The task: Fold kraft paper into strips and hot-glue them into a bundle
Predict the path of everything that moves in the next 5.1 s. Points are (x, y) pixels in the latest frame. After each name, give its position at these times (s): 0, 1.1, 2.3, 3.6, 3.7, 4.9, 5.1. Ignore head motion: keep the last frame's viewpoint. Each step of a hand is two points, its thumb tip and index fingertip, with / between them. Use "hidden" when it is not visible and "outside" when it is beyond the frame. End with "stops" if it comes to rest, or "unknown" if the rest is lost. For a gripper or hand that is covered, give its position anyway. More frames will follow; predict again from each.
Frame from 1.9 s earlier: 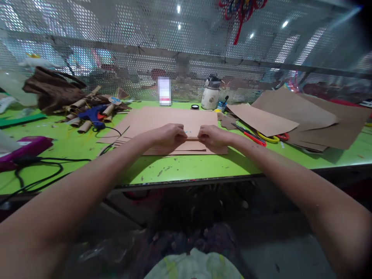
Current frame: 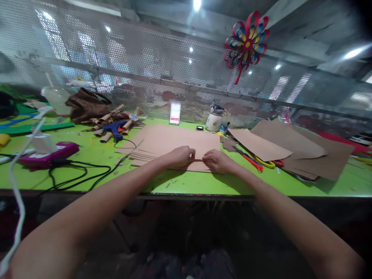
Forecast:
accordion-folded kraft paper piece: (198, 164) (201, 156) (197, 158) (196, 160) (196, 159) (196, 157) (198, 153)
left hand: (195, 159)/(193, 159) (199, 154)/(199, 155) (197, 155)/(197, 156) (193, 156)/(192, 160) (193, 154)/(192, 158) (192, 152)/(186, 155) (192, 148)/(187, 153)
right hand: (205, 161)/(202, 163) (203, 151)/(200, 152) (202, 154)/(197, 155) (202, 155)/(202, 160) (203, 154)/(203, 158) (205, 149)/(209, 153) (211, 141)/(212, 148)

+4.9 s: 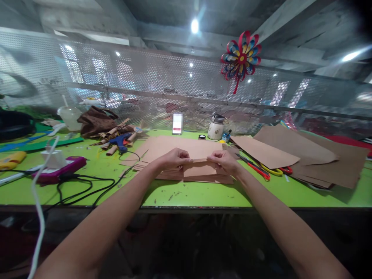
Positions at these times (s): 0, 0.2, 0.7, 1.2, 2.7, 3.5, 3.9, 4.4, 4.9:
accordion-folded kraft paper piece: (199, 167) (201, 163) (213, 167) (199, 159) (199, 167) stops
left hand: (194, 162)/(189, 165) (194, 158)/(190, 163) (201, 168)/(206, 171) (190, 148)/(193, 152) (198, 164)/(197, 166) stops
right hand: (208, 158)/(212, 162) (213, 150)/(215, 157) (211, 176)/(201, 165) (203, 157)/(206, 161) (202, 165)/(202, 167) (209, 166)/(207, 168) (206, 167)/(206, 167) (209, 166)/(205, 166) (210, 170)/(208, 170)

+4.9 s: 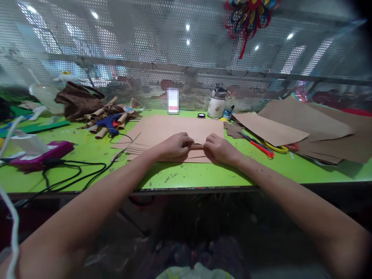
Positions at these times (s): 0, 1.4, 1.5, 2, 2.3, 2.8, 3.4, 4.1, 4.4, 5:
accordion-folded kraft paper piece: (198, 147) (204, 141) (205, 142) (209, 143) (209, 143) (208, 146) (206, 149) (201, 148) (201, 147) (204, 152)
left hand: (193, 146)/(194, 148) (202, 140)/(198, 145) (203, 145)/(198, 144) (201, 147)/(203, 145) (203, 149)/(202, 147) (205, 147)/(202, 147) (201, 149)/(200, 151) (197, 147)/(190, 153) (196, 145)/(193, 150) (202, 147)/(204, 150)
right hand: (208, 151)/(206, 151) (212, 139)/(208, 128) (212, 136)/(207, 128) (213, 141)/(210, 141) (214, 142)/(211, 142) (211, 144)/(210, 147) (211, 145)/(208, 149) (211, 144)/(214, 150) (213, 142)/(212, 146) (213, 135)/(207, 137)

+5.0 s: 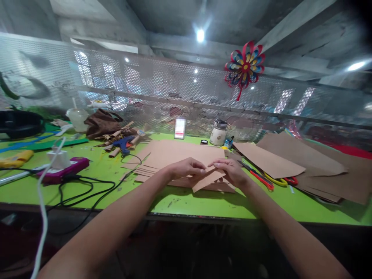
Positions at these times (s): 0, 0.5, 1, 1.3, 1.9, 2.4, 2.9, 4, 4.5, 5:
accordion-folded kraft paper piece: (208, 178) (204, 163) (205, 168) (203, 168) (199, 169) (198, 170) (199, 172) stops
left hand: (207, 174)/(209, 177) (203, 164)/(208, 168) (196, 155)/(196, 160) (203, 163)/(201, 163) (197, 169)/(198, 170) (195, 170)/(195, 172) (200, 171)/(199, 172) (196, 175)/(198, 177) (197, 173)/(199, 173) (206, 164)/(202, 177)
right hand: (216, 164)/(211, 165) (205, 167)/(202, 165) (207, 164)/(208, 164) (203, 171)/(205, 171) (203, 172)/(202, 172) (204, 173)/(202, 173) (202, 172)/(201, 173) (213, 175)/(210, 177) (209, 178)/(208, 178) (215, 173)/(207, 167)

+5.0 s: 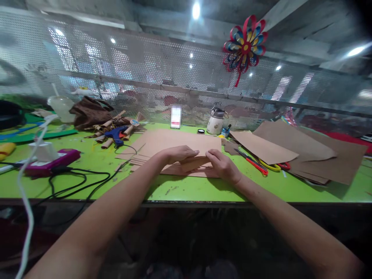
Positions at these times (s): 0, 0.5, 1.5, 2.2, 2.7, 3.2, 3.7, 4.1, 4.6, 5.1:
accordion-folded kraft paper piece: (196, 161) (203, 159) (209, 159) (210, 157) (208, 160) (207, 162) (205, 163) stops
left hand: (202, 152)/(197, 165) (204, 157)/(199, 166) (206, 159)/(207, 160) (207, 159)/(207, 161) (208, 162)/(206, 164) (207, 162)/(205, 165) (201, 163)/(199, 168) (205, 163)/(204, 167) (205, 163)/(202, 167) (202, 164)/(201, 168)
right hand: (211, 160)/(202, 155) (212, 158)/(206, 154) (212, 156)/(210, 158) (215, 154)/(209, 159) (213, 158)/(209, 162) (211, 160)/(207, 162) (211, 161)/(210, 165) (211, 163)/(210, 168) (209, 162)/(216, 170) (211, 160)/(216, 167)

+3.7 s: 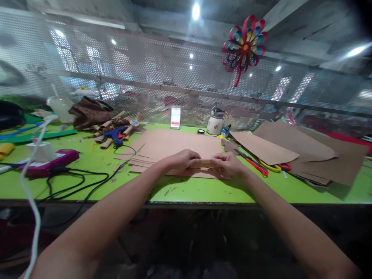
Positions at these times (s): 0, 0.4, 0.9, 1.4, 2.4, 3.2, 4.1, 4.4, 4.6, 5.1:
accordion-folded kraft paper piece: (205, 164) (207, 166) (207, 166) (205, 165) (206, 169) (208, 159) (211, 144) (205, 144) (200, 148) (203, 158)
left hand: (201, 163)/(199, 168) (205, 163)/(205, 167) (206, 163)/(202, 168) (202, 164)/(201, 168) (205, 167)/(207, 170) (206, 154)/(201, 159) (201, 139)/(206, 145) (204, 145)/(204, 149) (200, 143)/(201, 148) (203, 160)/(203, 163)
right hand: (211, 162)/(211, 166) (211, 164)/(211, 169) (209, 162)/(216, 170) (211, 161)/(216, 167) (209, 164)/(216, 173) (215, 161)/(214, 141) (217, 150)/(215, 157) (208, 151)/(203, 154) (201, 155)/(195, 162) (207, 157)/(203, 158)

